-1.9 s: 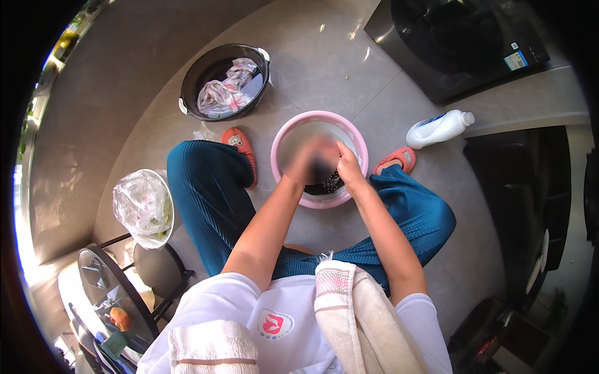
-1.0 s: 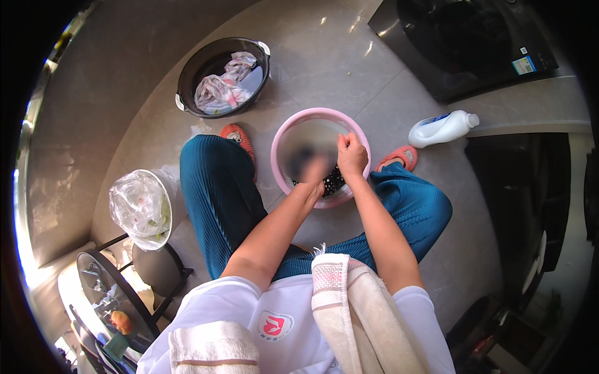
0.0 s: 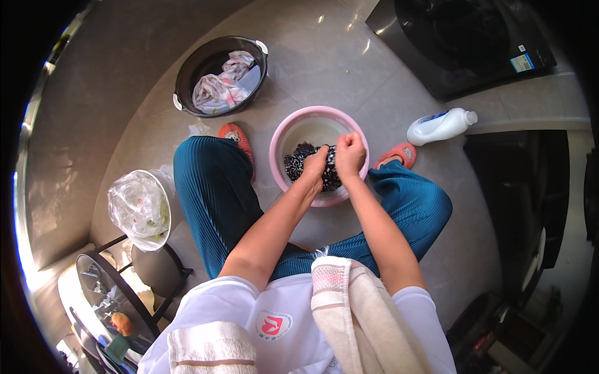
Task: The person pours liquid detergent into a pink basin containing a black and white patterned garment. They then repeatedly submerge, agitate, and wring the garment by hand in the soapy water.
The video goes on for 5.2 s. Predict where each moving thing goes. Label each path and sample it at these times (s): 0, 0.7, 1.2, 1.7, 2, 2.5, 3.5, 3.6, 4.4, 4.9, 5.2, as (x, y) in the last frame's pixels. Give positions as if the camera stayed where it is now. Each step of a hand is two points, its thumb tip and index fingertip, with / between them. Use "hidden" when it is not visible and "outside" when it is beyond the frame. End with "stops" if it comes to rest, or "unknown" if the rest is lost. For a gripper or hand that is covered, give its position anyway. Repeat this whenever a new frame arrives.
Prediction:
left hand: (326, 146)/(328, 153) (322, 147)/(329, 152) (322, 145)/(329, 151) (325, 149)/(333, 155) (321, 148)/(329, 154) (307, 133)/(318, 145) (301, 154)/(296, 147) (301, 154)/(296, 146) (300, 143)/(305, 145) (309, 121)/(321, 135) (317, 131)/(324, 144)
right hand: (339, 136)/(344, 143) (336, 137)/(340, 148) (340, 135)/(344, 148) (343, 136)/(348, 148) (334, 142)/(340, 154) (317, 172)/(330, 144) (320, 149)/(330, 146) (320, 149)/(331, 147) (332, 141)/(335, 143) (319, 149)/(328, 143) (315, 152)/(325, 150)

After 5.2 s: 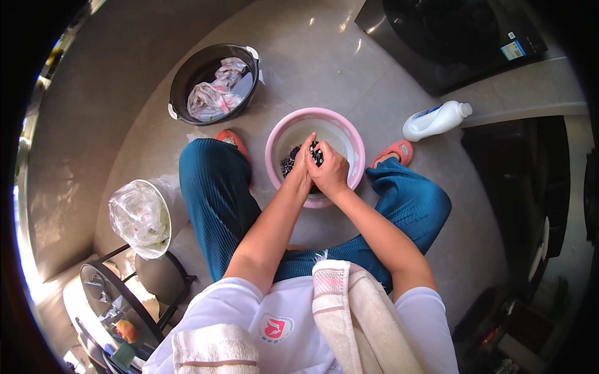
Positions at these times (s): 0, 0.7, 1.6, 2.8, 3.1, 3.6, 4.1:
black and white patterned garment: (307, 160) (312, 165) (311, 160) (317, 166) (313, 165) (310, 172) (309, 167)
left hand: (311, 132)/(319, 145) (319, 143)/(326, 147) (309, 138)/(315, 144) (296, 141)/(301, 147) (297, 147)/(292, 138) (296, 156)/(287, 152) (293, 141)/(294, 144)
right hand: (308, 153)/(318, 151) (324, 144)/(331, 142) (302, 160)/(313, 155) (332, 136)/(331, 143) (326, 135)/(327, 135) (315, 149)/(331, 143) (307, 149)/(314, 145)

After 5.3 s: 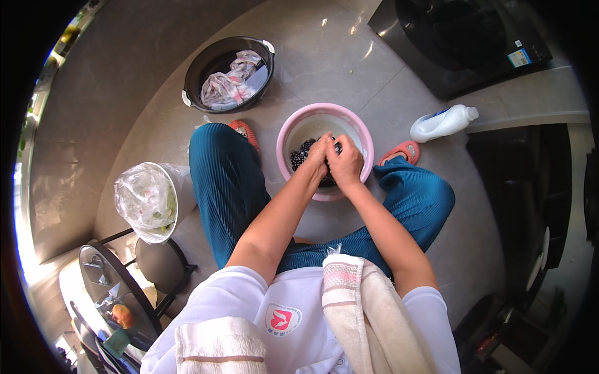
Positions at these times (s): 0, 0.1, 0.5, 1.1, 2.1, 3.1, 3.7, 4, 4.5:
black and white patterned garment: (312, 158) (323, 161) (322, 152) (316, 157) (346, 143) (344, 124) (326, 153) (324, 154) (322, 160)
left hand: (328, 130)/(336, 140) (334, 139)/(339, 145) (316, 128)/(329, 134) (333, 138)/(338, 144) (320, 76)/(353, 86) (318, 142)/(317, 132) (308, 149)/(310, 127) (314, 153)/(318, 136) (317, 151)/(319, 139)
right hand: (328, 142)/(336, 144) (344, 134)/(350, 139) (315, 154)/(314, 150) (345, 125)/(341, 133) (359, 121)/(364, 105) (385, 108)/(392, 96) (348, 153)/(357, 140) (332, 154)/(336, 135) (334, 150)/(333, 136)

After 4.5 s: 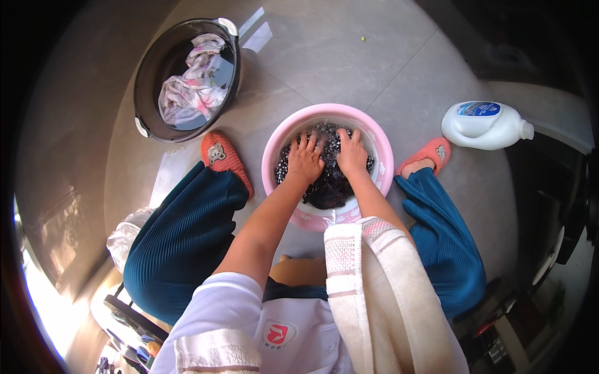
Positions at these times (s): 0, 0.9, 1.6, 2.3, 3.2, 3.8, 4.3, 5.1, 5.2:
black and white patterned garment: (327, 168) (309, 199) (312, 196) (322, 197) (303, 193) (327, 164) (324, 161) (325, 166) (324, 175)
left hand: (319, 158)/(322, 140) (308, 167)/(322, 169) (318, 170)/(329, 174) (326, 174)/(336, 178) (318, 167)/(331, 170) (295, 151)/(304, 152) (300, 146)/(304, 152) (300, 145)/(309, 152) (301, 144)/(320, 152)
right hand: (341, 153)/(339, 134) (292, 224)/(306, 211) (320, 188)/(336, 179) (335, 173)/(352, 167) (305, 201)/(321, 194) (358, 139)/(359, 129) (341, 149)/(362, 141) (350, 169)/(350, 159) (353, 180)/(348, 168)

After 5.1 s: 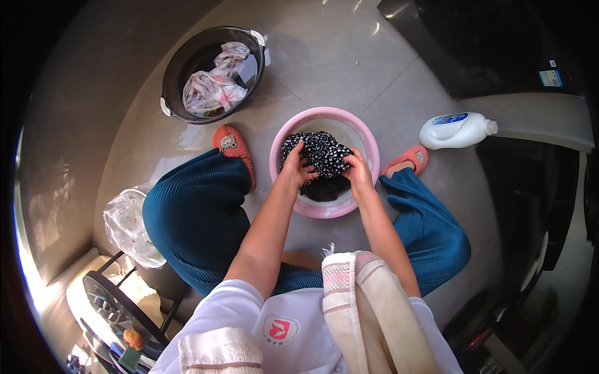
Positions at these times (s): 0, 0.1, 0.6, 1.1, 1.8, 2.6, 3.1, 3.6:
black and white patterned garment: (323, 159) (323, 162) (314, 183) (312, 176) (307, 176) (316, 176) (310, 175) (306, 170)
left hand: (303, 140)/(308, 152) (305, 137)/(319, 148) (332, 149)/(333, 160) (328, 150)/(334, 154) (328, 151)/(331, 160) (331, 157)/(338, 160) (326, 156)/(334, 160) (323, 154)/(330, 160)
right hand: (345, 158)/(344, 151) (349, 162)/(345, 153) (319, 206)/(329, 185) (331, 179)/(327, 161) (317, 200)/(323, 180) (341, 159)/(344, 154) (334, 169)/(338, 162) (329, 172)/(334, 163)

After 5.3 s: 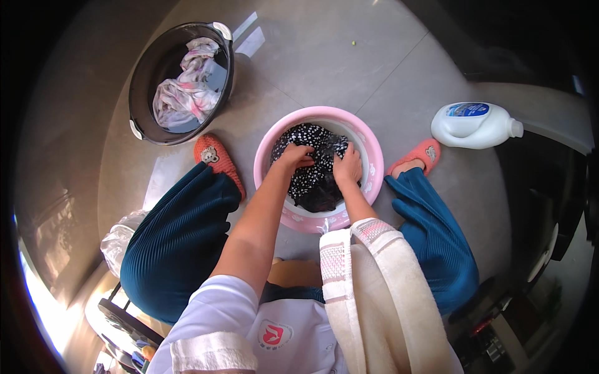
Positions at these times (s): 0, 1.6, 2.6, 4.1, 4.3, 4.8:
black and white patterned garment: (315, 164) (310, 196) (296, 195) (295, 202) (312, 196) (294, 206)
left hand: (315, 143)/(306, 147) (313, 171)/(324, 170) (316, 170)/(324, 176) (313, 170)/(319, 180) (325, 174)/(334, 178) (318, 173)/(329, 177)
right hand: (336, 156)/(349, 144) (318, 183)/(332, 180) (311, 197)/(328, 194) (290, 223)/(304, 222) (332, 171)/(344, 173) (305, 196)/(307, 189)

